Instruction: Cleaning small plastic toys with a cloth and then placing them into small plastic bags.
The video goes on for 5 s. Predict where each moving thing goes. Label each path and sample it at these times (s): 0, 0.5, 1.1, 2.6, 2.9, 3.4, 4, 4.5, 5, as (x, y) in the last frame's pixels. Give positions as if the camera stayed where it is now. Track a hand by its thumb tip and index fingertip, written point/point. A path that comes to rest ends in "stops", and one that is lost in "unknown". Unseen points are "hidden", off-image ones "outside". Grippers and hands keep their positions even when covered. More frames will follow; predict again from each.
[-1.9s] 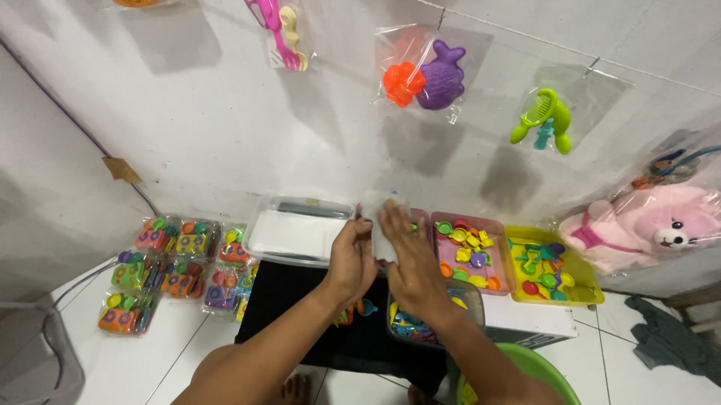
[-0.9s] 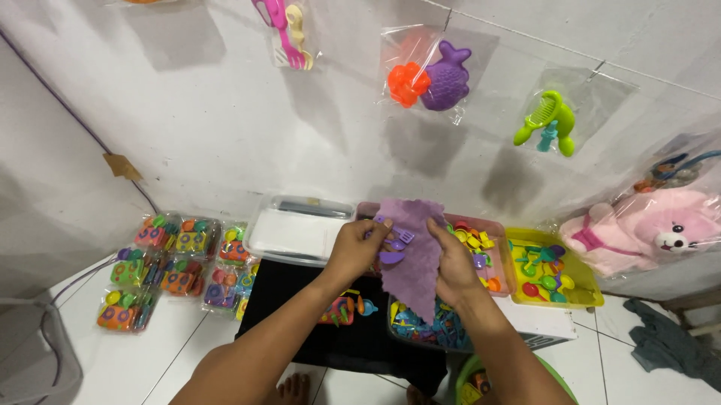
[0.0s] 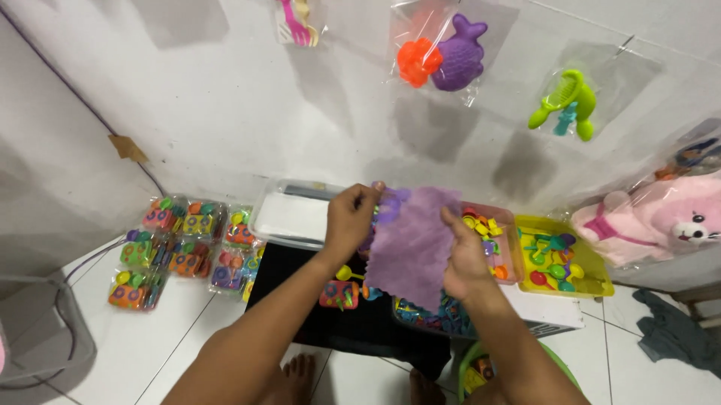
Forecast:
purple and white cloth: (411, 245) (479, 228) (411, 239) (291, 293) stops
bunch of purple toy utensils: (388, 207) (366, 281) (366, 310) stops
left hand: (382, 187)/(380, 206) (364, 275)/(359, 276) (390, 229)/(397, 217) (327, 221)/(327, 225) (343, 198)/(344, 190) (303, 171)/(306, 171) (349, 217)/(350, 216) (344, 223)/(350, 215) (337, 183)/(318, 198)
right hand: (449, 210)/(426, 211) (522, 199)/(503, 193) (430, 221)/(421, 205) (428, 240)/(417, 216) (425, 238)/(421, 208) (417, 248)/(412, 214) (418, 248)/(413, 216) (419, 254)/(411, 224) (420, 257)/(414, 250)

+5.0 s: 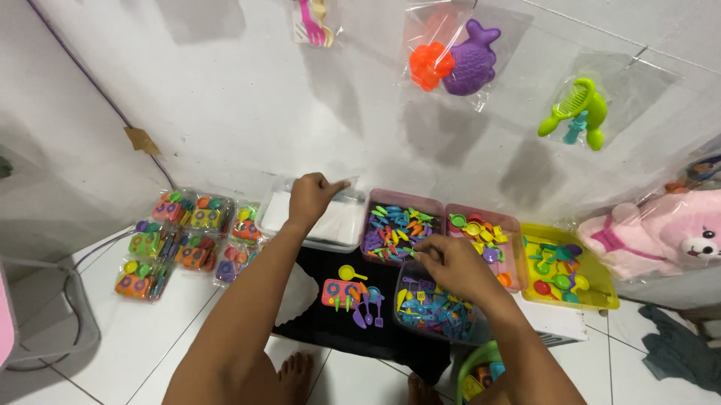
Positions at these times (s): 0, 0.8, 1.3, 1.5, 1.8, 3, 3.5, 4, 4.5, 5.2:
pink toy stove: (340, 292) (340, 292) (340, 292) (340, 292) (328, 289) (445, 196) (444, 200) (435, 223) (436, 230) (442, 220)
clear plastic bag: (341, 197) (402, 234) (384, 210) (363, 184) (374, 193) (386, 226) (407, 250) stops
left hand: (344, 184)/(325, 198) (377, 209)/(366, 212) (368, 194)/(366, 186) (353, 177)/(351, 170) (360, 184)/(361, 176) (375, 201)/(376, 193) (409, 234)/(415, 225) (410, 229)/(417, 227) (412, 235)/(415, 230) (415, 239)/(412, 222)
right hand: (423, 261)/(418, 254) (434, 211)/(426, 210) (420, 224)/(415, 222) (360, 275)/(357, 268) (331, 298)/(324, 272) (461, 191)/(473, 175) (457, 198)/(473, 180) (443, 213)/(448, 195) (436, 218)/(435, 204) (447, 206)/(450, 193)

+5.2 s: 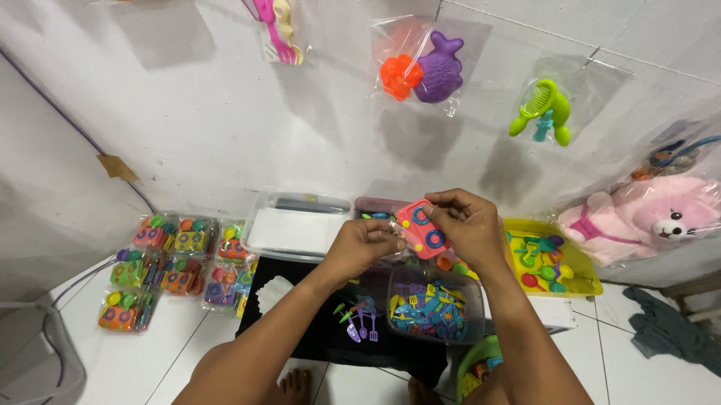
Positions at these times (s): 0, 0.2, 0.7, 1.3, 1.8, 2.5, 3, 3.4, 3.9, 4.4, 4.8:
pink toy stove: (422, 228) (419, 234) (411, 243) (404, 212) (402, 221) (401, 226) (403, 224) (401, 224) (413, 227) (410, 237) (407, 264)
clear plastic bag: (392, 261) (391, 264) (382, 273) (396, 240) (398, 249) (398, 251) (400, 249) (400, 245) (411, 226) stops
left hand: (400, 248)/(396, 231) (399, 249)/(398, 231) (400, 249)/(400, 233) (396, 242)/(392, 220) (397, 241)/(392, 221) (402, 256)/(400, 227) (399, 252)/(401, 232) (399, 253)/(398, 226) (404, 257)/(403, 233) (409, 263)/(408, 238) (401, 275)/(403, 251)
right hand: (428, 213)/(429, 201) (425, 218)/(425, 205) (407, 226)/(405, 217) (414, 222)/(419, 195) (408, 233)/(410, 206) (417, 215)/(417, 209) (419, 211)/(423, 199) (422, 208)/(425, 201) (431, 202)/(438, 198) (424, 209)/(425, 205) (425, 213)/(429, 209)

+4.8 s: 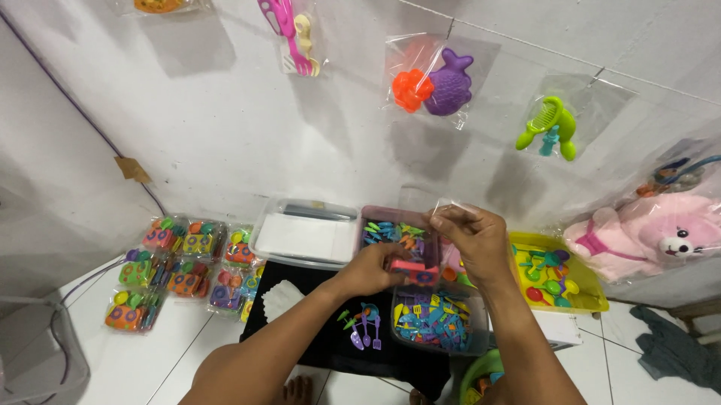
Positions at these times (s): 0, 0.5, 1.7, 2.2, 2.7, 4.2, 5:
pink toy stove: (415, 271) (408, 269) (336, 255) (357, 268) (375, 265) (381, 259) (382, 274)
clear plastic bag: (420, 234) (414, 241) (355, 217) (382, 235) (396, 233) (389, 219) (399, 238)
pair of small green toy pieces: (346, 318) (346, 318) (344, 300) (412, 212) (428, 209) (384, 230) (428, 200)
left hand: (407, 283)/(409, 259) (405, 249)/(410, 236) (340, 220)/(343, 217) (366, 237)/(368, 235) (378, 234)/(383, 231) (380, 223)/(382, 226) (388, 233)/(394, 237)
right hand: (433, 222)/(437, 218) (426, 226)/(432, 219) (354, 297)/(351, 295) (434, 214)/(431, 213) (449, 212)/(435, 211) (400, 237)/(388, 235) (442, 208)/(443, 208)

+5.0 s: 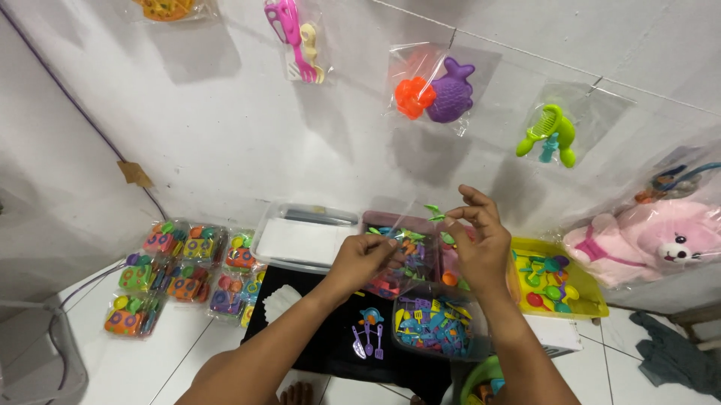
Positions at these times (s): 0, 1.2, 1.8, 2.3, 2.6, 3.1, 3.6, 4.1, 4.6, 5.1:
pink toy stove: (386, 283) (384, 289) (387, 282) (392, 291) (392, 280) (407, 276) (407, 264) (406, 271) (392, 233) (396, 228)
clear plastic bag: (403, 247) (404, 257) (398, 257) (399, 257) (401, 247) (410, 234) (407, 233) (410, 211) (388, 191) (403, 215)
pair of small green toy pieces: (435, 213) (412, 246) (406, 239) (398, 251) (396, 255) (392, 262) (398, 243) (398, 244) (385, 228) (424, 225)
left hand: (393, 243)/(398, 247) (398, 254)/(402, 248) (398, 244)/(395, 237) (392, 243)/(391, 237) (405, 258)/(402, 227) (391, 274)/(393, 264) (394, 252)/(393, 237) (403, 262)/(398, 235) (395, 243)/(387, 233) (410, 250)/(387, 211)
right hand: (446, 219)/(448, 220) (439, 236)/(437, 228) (411, 251)/(414, 238) (404, 252)/(405, 242) (412, 241)/(412, 235) (409, 253)/(415, 225) (410, 254)/(413, 241) (406, 253)/(412, 240) (409, 234)/(423, 226) (423, 227)/(420, 225)

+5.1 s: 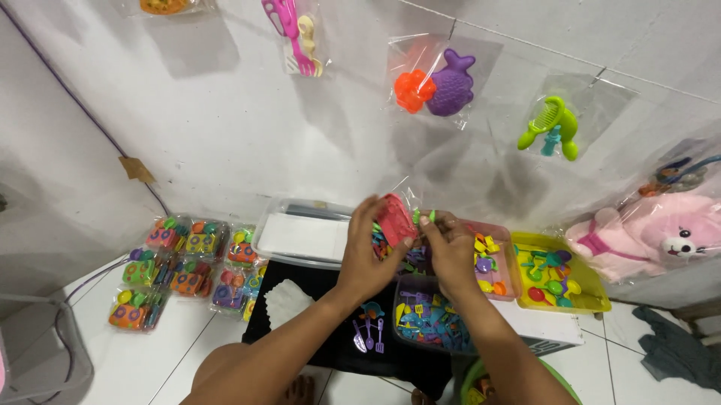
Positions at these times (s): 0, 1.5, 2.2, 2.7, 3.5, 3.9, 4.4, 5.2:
pink toy stove: (395, 220) (389, 255) (389, 255) (391, 254) (398, 253) stops
clear plastic bag: (402, 207) (375, 197) (369, 206) (366, 207) (367, 211) (368, 204) (369, 201) (374, 205)
pair of small green toy pieces: (424, 217) (397, 226) (391, 224) (391, 227) (398, 228) (396, 230) stops
left hand: (409, 242)/(386, 203) (390, 227)/(389, 221) (383, 219)/(383, 219) (382, 217)/(380, 223) (390, 219)/(388, 221) (392, 219)/(387, 213) (396, 225)/(389, 211) (396, 231)/(393, 221)
right hand: (422, 219)/(419, 217) (403, 248)/(405, 235) (402, 245)/(408, 234) (404, 244)/(409, 230) (412, 235)/(416, 228) (416, 231)/(417, 229) stops

